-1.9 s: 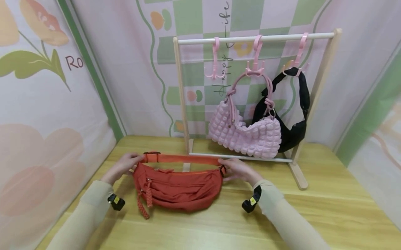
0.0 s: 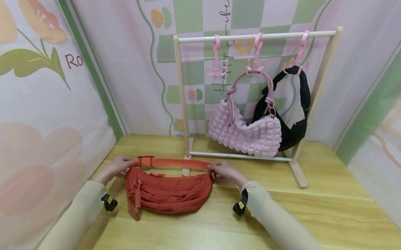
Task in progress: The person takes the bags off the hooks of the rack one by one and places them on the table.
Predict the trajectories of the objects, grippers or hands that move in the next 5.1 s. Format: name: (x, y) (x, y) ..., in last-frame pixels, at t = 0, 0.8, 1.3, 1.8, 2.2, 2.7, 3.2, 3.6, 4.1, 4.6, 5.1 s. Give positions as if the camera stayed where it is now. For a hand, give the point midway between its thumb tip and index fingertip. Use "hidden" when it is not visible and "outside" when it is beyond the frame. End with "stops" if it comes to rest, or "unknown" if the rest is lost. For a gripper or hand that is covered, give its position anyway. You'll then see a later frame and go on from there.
left hand: (146, 162) (147, 166) (147, 166) (146, 168) (145, 168) (144, 168) (143, 162) (147, 153) (154, 144) (160, 136) (170, 129)
right hand: (217, 169) (219, 170) (219, 171) (216, 171) (216, 171) (219, 169) (223, 164) (228, 159) (236, 151) (244, 147) (253, 142)

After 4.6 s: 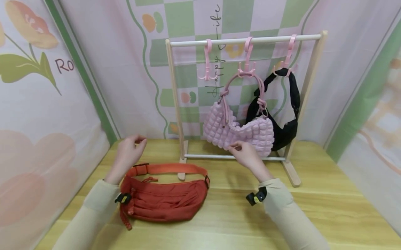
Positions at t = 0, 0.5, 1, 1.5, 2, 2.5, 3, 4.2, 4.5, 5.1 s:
left hand: (155, 139) (164, 132) (172, 123) (181, 116) (187, 106) (194, 94) (203, 86) (223, 68) (227, 65) (234, 57)
right hand: (238, 147) (246, 143) (255, 136) (263, 130) (272, 120) (277, 113) (280, 108) (280, 97) (280, 94) (281, 88)

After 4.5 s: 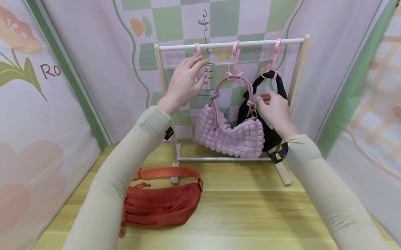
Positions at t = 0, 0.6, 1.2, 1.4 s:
left hand: (216, 68) (222, 61) (227, 54) (228, 54)
right hand: (268, 96) (269, 90) (268, 85) (268, 84)

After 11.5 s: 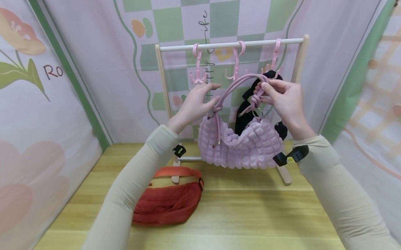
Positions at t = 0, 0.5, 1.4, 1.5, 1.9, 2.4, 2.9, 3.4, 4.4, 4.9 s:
pink quilted handbag: (239, 148) (239, 151) (239, 155) (239, 156) (237, 157) (235, 159) (234, 160) (236, 161) (235, 163) (234, 168)
left hand: (229, 91) (229, 99) (232, 111) (232, 112) (231, 113) (230, 112) (229, 110) (228, 108) (226, 107) (223, 106)
right hand: (269, 83) (268, 87) (269, 92) (270, 92) (271, 95) (272, 97) (272, 97) (272, 99) (271, 103) (269, 106)

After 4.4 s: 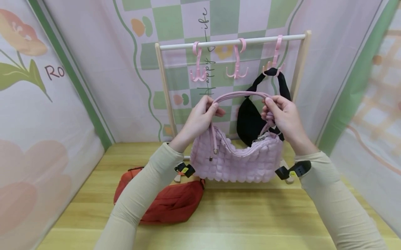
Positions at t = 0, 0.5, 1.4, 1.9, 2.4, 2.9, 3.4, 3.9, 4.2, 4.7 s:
left hand: (226, 105) (223, 105) (221, 107) (221, 110) (219, 112) (219, 116) (214, 119) (214, 118) stops
right hand: (272, 101) (270, 104) (268, 107) (271, 112) (271, 119) (270, 122) (272, 121) (273, 120) stops

